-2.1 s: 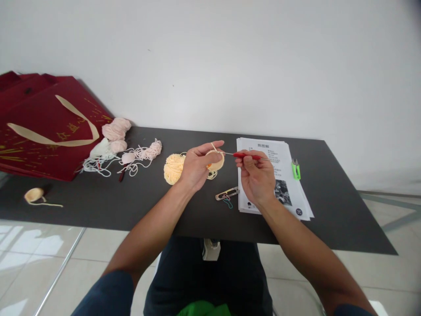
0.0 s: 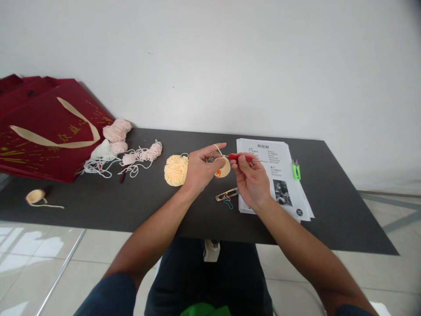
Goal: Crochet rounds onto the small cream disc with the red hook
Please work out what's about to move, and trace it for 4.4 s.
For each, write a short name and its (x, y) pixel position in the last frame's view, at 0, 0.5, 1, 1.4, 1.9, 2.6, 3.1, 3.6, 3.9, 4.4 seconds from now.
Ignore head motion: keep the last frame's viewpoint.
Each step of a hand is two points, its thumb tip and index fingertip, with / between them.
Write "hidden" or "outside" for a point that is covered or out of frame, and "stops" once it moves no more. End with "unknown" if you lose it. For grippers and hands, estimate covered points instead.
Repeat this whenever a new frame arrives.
red crochet hook: (237, 157) (237, 156) (250, 157) (252, 158) (238, 167) (243, 161) (252, 166) (254, 160) (254, 161) (241, 157)
left hand: (226, 160)/(225, 144) (224, 162)/(224, 145) (222, 160)/(222, 142) (222, 159)/(220, 142) (219, 154)/(213, 142) (224, 155)/(219, 139) (220, 159)/(219, 140) (222, 162)/(225, 146) (221, 163)/(224, 150) (226, 160)/(225, 154)
right hand: (240, 155)/(239, 155) (241, 155)/(241, 156) (251, 155)/(255, 156) (252, 156)/(256, 156) (238, 170)/(239, 168) (242, 163)/(244, 159) (247, 164)/(249, 164) (252, 159)/(257, 160) (252, 161)/(257, 161) (244, 155)/(244, 155)

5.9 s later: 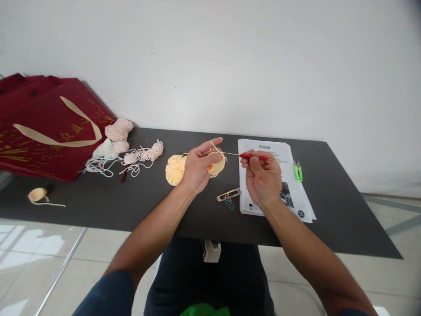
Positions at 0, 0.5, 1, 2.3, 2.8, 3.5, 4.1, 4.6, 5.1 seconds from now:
red crochet hook: (250, 156) (253, 161) (251, 158) (249, 158) (252, 162) (236, 166) (254, 165) (255, 159) (245, 156)
left hand: (225, 157)/(223, 140) (221, 164)/(226, 149) (221, 164)/(225, 155) (225, 160)/(223, 142) (222, 158)/(220, 144) (224, 153)/(219, 141) (225, 158)/(222, 144) (225, 159)/(226, 148) (225, 159)/(228, 147)
right hand: (250, 156)/(255, 155) (252, 160)/(257, 159) (253, 158)/(255, 158) (251, 158)/(254, 159) (249, 162)/(253, 162) (236, 175)/(236, 169) (249, 163)/(251, 163) (254, 158)/(259, 158) (248, 154)/(248, 154)

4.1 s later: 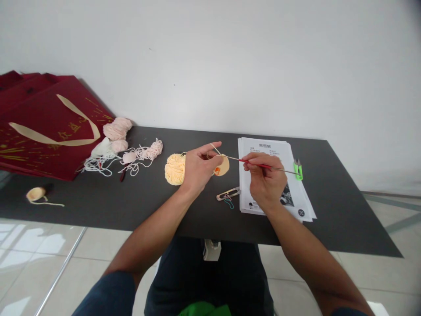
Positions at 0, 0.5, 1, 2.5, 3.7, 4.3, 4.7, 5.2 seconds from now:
red crochet hook: (254, 163) (255, 157) (244, 155) (250, 157) (246, 155) (247, 151) (274, 138) (244, 144)
small cream crocheted disc: (222, 165) (221, 164) (220, 164) (216, 164) (217, 164) (228, 160) (247, 155) (229, 155)
left hand: (225, 157)/(221, 142) (224, 158)/(225, 147) (225, 158)/(227, 146) (225, 157)/(224, 143) (227, 160)/(227, 152) (235, 155)/(235, 154) (256, 149)/(253, 150) (234, 152)/(232, 149)
right hand: (248, 161)/(251, 162) (254, 157)/(259, 156) (247, 153)/(248, 153) (248, 158)/(253, 156) (250, 153)/(251, 154) (253, 148)/(252, 149) (287, 132)/(283, 135) (249, 142)/(249, 145)

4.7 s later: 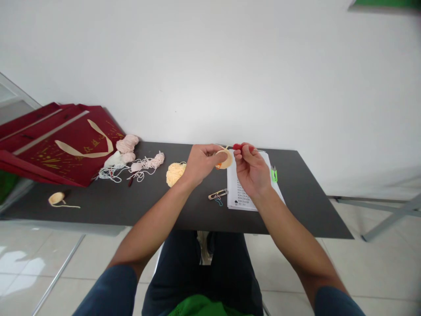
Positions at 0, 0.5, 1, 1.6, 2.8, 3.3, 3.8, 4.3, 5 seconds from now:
red crochet hook: (238, 147) (226, 153) (226, 158) (225, 160) (235, 162) (232, 166) (223, 169) (227, 164) (227, 162)
small cream crocheted disc: (224, 159) (217, 161) (214, 165) (216, 168) (214, 168) (214, 167) (212, 165) stops
left hand: (229, 154)/(228, 155) (220, 159)/(219, 157) (217, 160)/(217, 156) (219, 163)/(215, 151) (215, 162)/(213, 152) (213, 162)/(211, 153) (210, 160)/(208, 151) stops
right hand: (244, 144)/(244, 146) (229, 151)/(230, 154) (227, 157)/(228, 158) (228, 158)/(228, 160) (234, 160)/(237, 161) (230, 165)/(233, 164) (223, 173)/(222, 169) (225, 166)/(228, 163) (227, 162)/(227, 161)

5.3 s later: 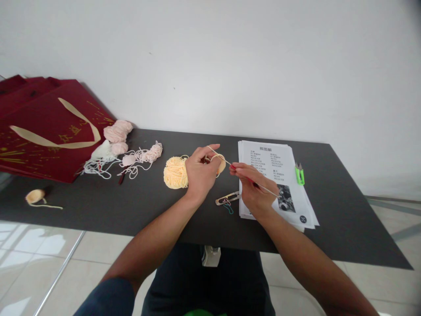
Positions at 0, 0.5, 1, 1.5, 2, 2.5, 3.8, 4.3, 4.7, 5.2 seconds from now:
red crochet hook: (238, 170) (243, 161) (243, 166) (239, 169) (255, 162) (259, 161) (245, 162) (239, 169) (246, 160) (255, 161)
left hand: (218, 157)/(219, 145) (215, 156)/(219, 145) (224, 153)/(216, 141) (223, 153)/(219, 141) (228, 160)/(225, 146) (227, 161)/(229, 148) (230, 160)/(229, 147) (229, 156)/(223, 144) (229, 158)/(226, 144) (227, 163)/(228, 146)
right hand: (239, 174)/(238, 172) (241, 163)/(241, 159) (238, 169)/(240, 162) (233, 173)/(235, 167) (251, 162)/(254, 162) (258, 158)/(263, 159) (245, 161)/(248, 158) (235, 174)/(236, 168) (246, 162)/(248, 159) (254, 161)/(258, 159)

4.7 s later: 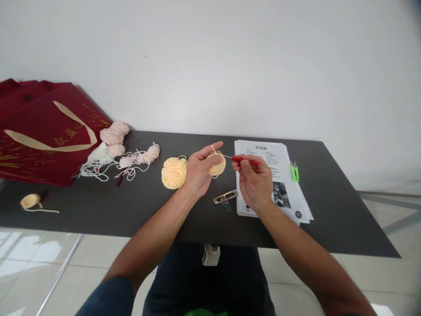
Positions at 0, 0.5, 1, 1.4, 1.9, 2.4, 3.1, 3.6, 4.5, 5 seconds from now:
red crochet hook: (241, 159) (249, 159) (249, 163) (242, 160) (238, 159) (247, 157) (244, 166) (259, 148) (251, 151) (262, 148)
small cream crocheted disc: (217, 164) (215, 167) (207, 173) (213, 169) (222, 168) (231, 166) (233, 172) (253, 158) (242, 160) (259, 157)
left hand: (225, 157)/(221, 144) (223, 161)/(224, 145) (215, 169)/(226, 160) (224, 164)/(225, 158) (228, 160)/(227, 145) (227, 171)/(234, 152) (232, 174)/(234, 162) (204, 157)/(206, 148) (239, 162)/(228, 154) (219, 165)/(221, 154)
right hand: (241, 160)/(243, 158) (249, 159)/(253, 158) (249, 163)/(252, 162) (247, 157)/(247, 159) (242, 156)/(242, 158) (240, 161)/(248, 156) (235, 169)/(240, 164) (255, 151)/(265, 147) (244, 154)/(251, 151) (263, 148)/(267, 148)

